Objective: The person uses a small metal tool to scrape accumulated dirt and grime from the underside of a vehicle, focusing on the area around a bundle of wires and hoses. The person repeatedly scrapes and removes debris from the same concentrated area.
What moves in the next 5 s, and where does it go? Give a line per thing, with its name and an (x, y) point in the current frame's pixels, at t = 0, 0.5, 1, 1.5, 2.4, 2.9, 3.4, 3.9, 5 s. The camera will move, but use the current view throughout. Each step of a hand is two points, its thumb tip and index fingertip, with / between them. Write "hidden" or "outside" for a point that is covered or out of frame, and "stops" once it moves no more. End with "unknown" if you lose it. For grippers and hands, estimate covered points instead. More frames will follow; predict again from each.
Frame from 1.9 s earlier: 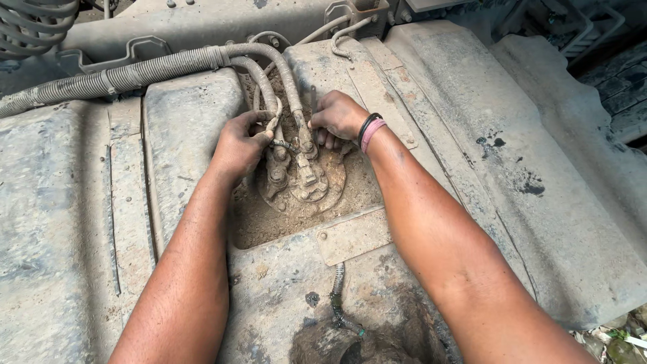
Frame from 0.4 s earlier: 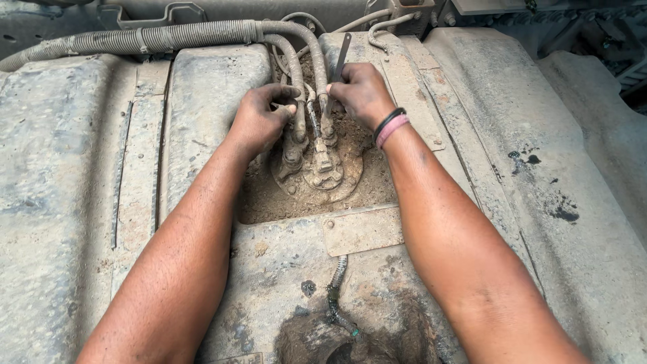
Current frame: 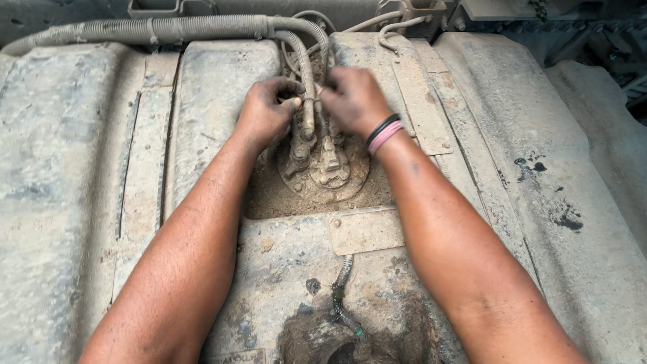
small flat metal scraper blade: (331, 67) (346, 96) (349, 110) (362, 125) (366, 134) (353, 136) (345, 126) (361, 123) (347, 143)
left hand: (301, 100)/(300, 88) (299, 100)/(300, 89) (300, 100)/(300, 90) (300, 100)/(300, 90) (311, 116)/(310, 96) (302, 105)/(302, 85) (298, 104)/(299, 85) stops
right hand: (324, 92)/(330, 98) (331, 113)/(341, 123) (340, 117)/(343, 117) (343, 130)/(351, 139) (349, 137)/(358, 145) (341, 134)/(348, 143) (333, 124)/(339, 131) (341, 132)/(346, 141) (346, 147)/(348, 147)

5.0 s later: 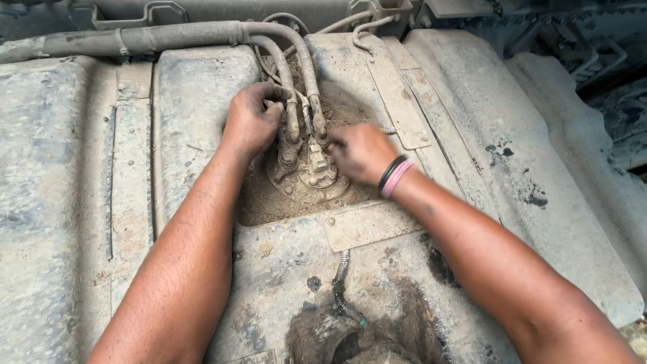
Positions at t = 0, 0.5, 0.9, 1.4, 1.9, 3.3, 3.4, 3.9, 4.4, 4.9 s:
small flat metal scraper blade: (333, 143) (341, 132) (340, 138) (347, 137) (355, 117) (335, 125) (328, 133) (328, 143) (329, 150) (325, 147)
right hand: (333, 146)/(334, 146) (331, 137)/(333, 144) (330, 140)/(333, 146) (336, 144)/(339, 151) (334, 128)/(331, 127) (349, 111)/(356, 104) (337, 110)/(341, 97) (341, 144)/(340, 146) (338, 149)/(348, 156) (326, 148)/(330, 148)

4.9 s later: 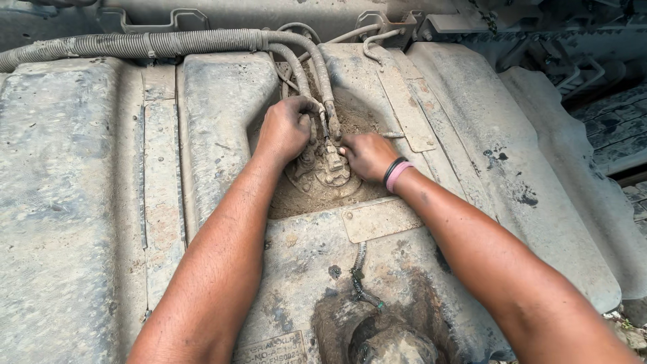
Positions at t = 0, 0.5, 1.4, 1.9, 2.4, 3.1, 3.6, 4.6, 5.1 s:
small flat metal scraper blade: (342, 149) (353, 153) (347, 155) (365, 151) (369, 140) (344, 147) stops
right hand: (343, 149)/(346, 150) (365, 148)/(373, 154) (363, 158)/(358, 151) (386, 150)/(382, 149) (383, 133)/(389, 137) (360, 150)/(364, 149) (347, 151)/(354, 152) (380, 158)/(361, 159) (372, 157)/(369, 161)

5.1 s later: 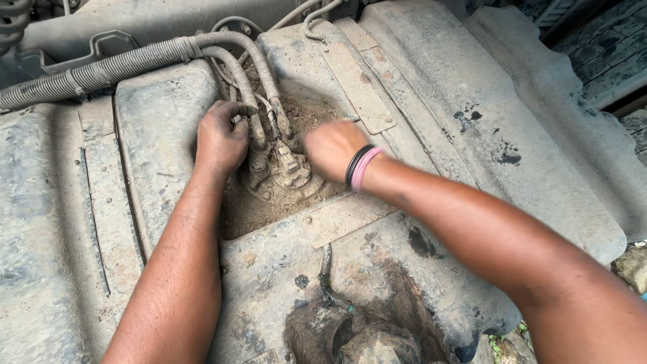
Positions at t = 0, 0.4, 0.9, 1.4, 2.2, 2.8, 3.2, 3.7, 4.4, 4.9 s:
right hand: (324, 147)/(324, 151) (308, 150)/(321, 152) (308, 146)/(303, 144) (327, 136)/(331, 141) (312, 131)/(313, 133) (306, 130)/(316, 130) (318, 131)/(321, 131) (316, 131)/(319, 133) (314, 133)/(318, 136) (319, 148)/(305, 150)

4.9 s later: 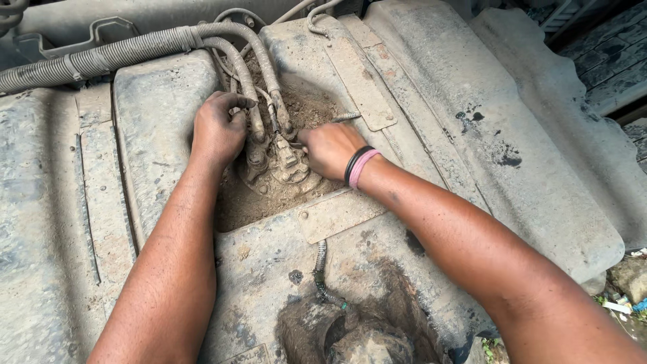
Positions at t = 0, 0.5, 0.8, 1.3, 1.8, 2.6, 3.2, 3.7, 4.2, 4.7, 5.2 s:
left hand: (238, 116)/(246, 103) (240, 116)/(248, 105) (240, 118)/(246, 105) (242, 119)/(246, 103) (242, 118)/(246, 105) (267, 166)/(247, 134) (248, 172)/(241, 131) (249, 175)/(242, 135) (252, 169)/(243, 136) stops
right hand: (320, 144)/(306, 145) (315, 137)/(311, 138) (318, 140)/(324, 148) (321, 139)/(312, 142) (335, 138)/(330, 143) (338, 147)/(305, 129) (325, 146)/(306, 141) (308, 146)/(308, 144) (317, 142)/(315, 142) (303, 145)/(307, 151) (304, 138)/(313, 142)

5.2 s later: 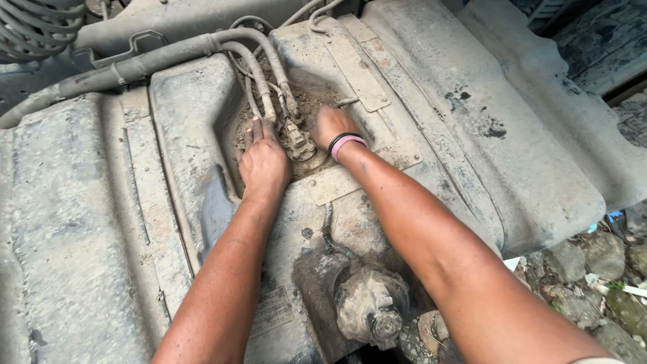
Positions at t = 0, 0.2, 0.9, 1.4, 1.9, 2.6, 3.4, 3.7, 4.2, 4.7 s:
right hand: (315, 123)/(324, 127) (319, 128)/(321, 128) (321, 125)/(319, 126) (323, 125)/(318, 120) (323, 122)/(320, 119) (307, 124)/(310, 118) (316, 119)/(312, 123) (326, 124)/(325, 121) (332, 126)/(311, 122) (315, 128)/(302, 128)

